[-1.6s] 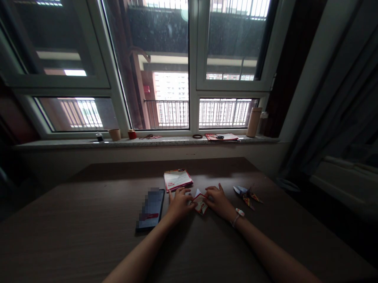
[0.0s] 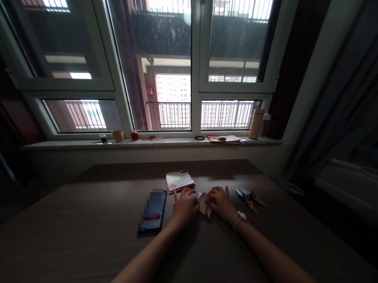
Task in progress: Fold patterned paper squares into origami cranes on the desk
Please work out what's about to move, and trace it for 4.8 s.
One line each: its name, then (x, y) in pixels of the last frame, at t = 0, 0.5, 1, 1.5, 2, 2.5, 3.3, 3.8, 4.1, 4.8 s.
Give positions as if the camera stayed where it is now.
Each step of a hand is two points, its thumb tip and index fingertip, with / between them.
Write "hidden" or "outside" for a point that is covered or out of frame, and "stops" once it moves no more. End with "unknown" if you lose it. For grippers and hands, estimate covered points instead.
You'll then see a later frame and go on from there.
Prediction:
left hand: (198, 203)/(200, 206) (200, 200)/(200, 202) (199, 201)/(200, 201) (198, 203)/(200, 199) (200, 201)/(200, 201) (198, 202)/(201, 198) stops

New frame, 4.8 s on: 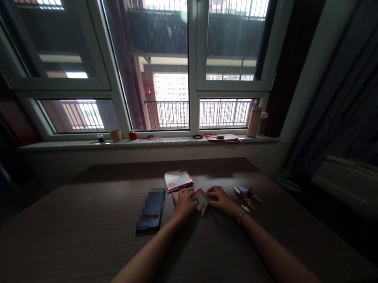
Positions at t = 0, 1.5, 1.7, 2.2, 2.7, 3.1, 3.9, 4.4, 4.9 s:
left hand: (197, 201)/(199, 195) (202, 209)/(197, 197) (202, 213)/(196, 196) stops

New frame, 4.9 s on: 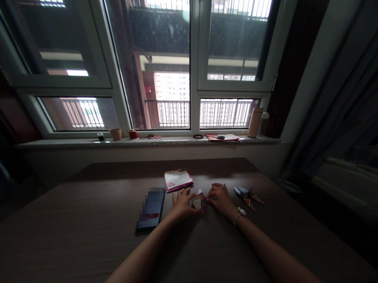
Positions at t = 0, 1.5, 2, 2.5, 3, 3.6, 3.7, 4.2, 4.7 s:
partly folded patterned origami paper: (199, 201) (199, 202) (199, 202) (202, 207) (202, 211) (200, 210) stops
left hand: (202, 214)/(198, 198) (203, 214)/(198, 198) (203, 214)/(198, 197) (199, 195)/(201, 191) (199, 197)/(202, 195) (197, 194)/(200, 195) (197, 192)/(200, 193) (198, 196)/(199, 196) (200, 197)/(200, 198)

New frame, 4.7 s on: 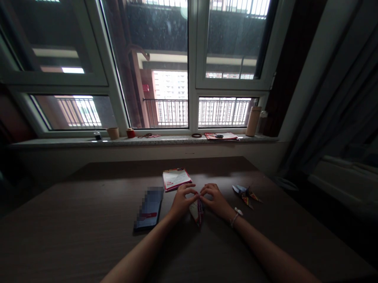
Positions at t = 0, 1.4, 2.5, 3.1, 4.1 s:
left hand: (198, 196)/(199, 197) (196, 192)/(196, 192) stops

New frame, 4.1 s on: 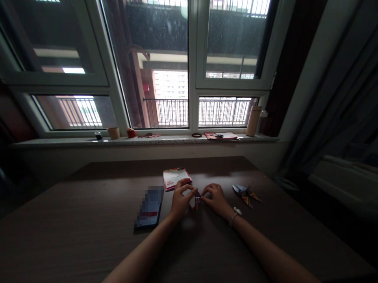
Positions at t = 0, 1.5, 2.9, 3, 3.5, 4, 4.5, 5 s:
left hand: (196, 188)/(196, 191) (194, 187)/(195, 186) (194, 199)/(194, 198) (194, 200)/(194, 199) (194, 201)/(194, 200) (194, 201)/(194, 200) (193, 202)/(194, 199) (193, 201)/(193, 197)

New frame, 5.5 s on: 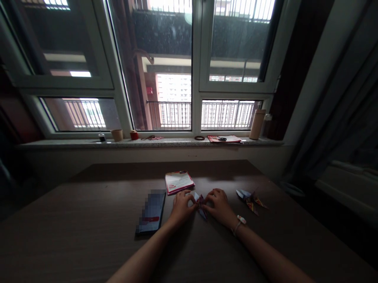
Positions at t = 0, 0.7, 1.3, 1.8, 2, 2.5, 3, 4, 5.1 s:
right hand: (201, 206)/(204, 204) (200, 211)/(204, 205) (200, 213)/(204, 205) (199, 211)/(204, 205) (197, 210)/(204, 205) (204, 222)/(204, 205) (198, 209)/(205, 205) (204, 221)/(206, 207) (206, 202)/(206, 203)

